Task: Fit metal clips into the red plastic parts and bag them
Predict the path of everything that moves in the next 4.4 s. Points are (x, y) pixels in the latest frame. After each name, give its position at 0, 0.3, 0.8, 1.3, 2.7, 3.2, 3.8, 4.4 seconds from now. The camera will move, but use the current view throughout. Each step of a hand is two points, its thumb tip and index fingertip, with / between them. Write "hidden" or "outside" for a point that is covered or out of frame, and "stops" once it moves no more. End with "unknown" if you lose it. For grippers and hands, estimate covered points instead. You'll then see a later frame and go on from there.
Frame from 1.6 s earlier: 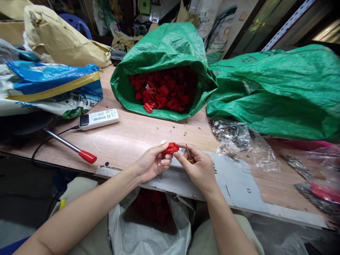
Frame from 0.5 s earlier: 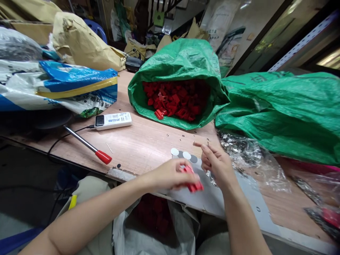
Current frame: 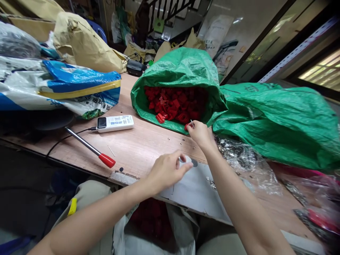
red plastic part: hidden (180, 149) (183, 148) (183, 147) (189, 162) (191, 167) (184, 171) (185, 171)
small yellow-handled screwdriver: (193, 125) (191, 157) (203, 150) (211, 158) (206, 163) (208, 172) (219, 178) (203, 171)
left hand: (192, 164)/(186, 163) (183, 148)/(183, 151) (182, 145)/(189, 152) (190, 154)/(187, 143) (188, 163)/(201, 157) (192, 173)/(198, 161) (184, 176)/(192, 172) (186, 174)/(191, 169)
right hand: (189, 127)/(187, 128) (183, 154)/(181, 155) (195, 148)/(195, 150) (195, 151)/(192, 149) (195, 158)/(195, 166) (201, 168)/(194, 173) (211, 179)/(211, 181) (194, 167)/(194, 174)

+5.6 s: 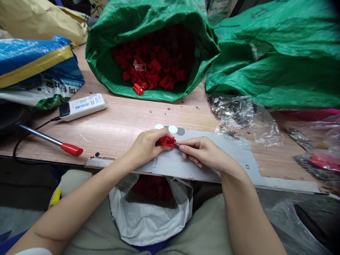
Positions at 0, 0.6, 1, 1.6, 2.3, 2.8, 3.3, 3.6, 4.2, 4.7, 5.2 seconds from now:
red plastic part: (167, 142) (167, 142) (168, 144) (167, 143) (167, 143) (167, 144) (168, 143) (168, 145) (167, 144) (168, 144) (159, 132)
left hand: (170, 145)/(173, 140) (170, 145)/(172, 141) (169, 145)/(170, 142) (167, 146)/(171, 141) (168, 145)/(171, 142) (167, 144)/(170, 143) (167, 145)/(170, 142) (165, 145)/(170, 143) (166, 145)/(169, 144) (166, 144)/(170, 144) (162, 124)/(162, 134)
right hand: (178, 147)/(171, 149) (179, 146)/(176, 153) (177, 146)/(170, 148) (177, 144)/(172, 149) (176, 144)/(173, 150) (175, 144)/(175, 148) (175, 145)/(176, 148) (174, 145)/(177, 148) (174, 145)/(177, 148) (175, 146)/(177, 147) (178, 142)/(172, 127)

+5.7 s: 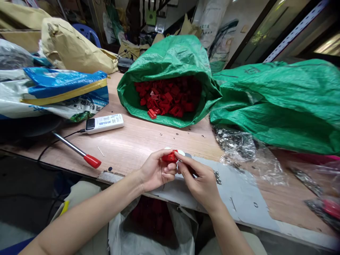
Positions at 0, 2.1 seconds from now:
small yellow-handled screwdriver: (190, 171) (183, 147)
left hand: (172, 150)/(174, 158) (192, 188)/(191, 181)
right hand: (179, 164)/(173, 153) (172, 141)/(174, 136)

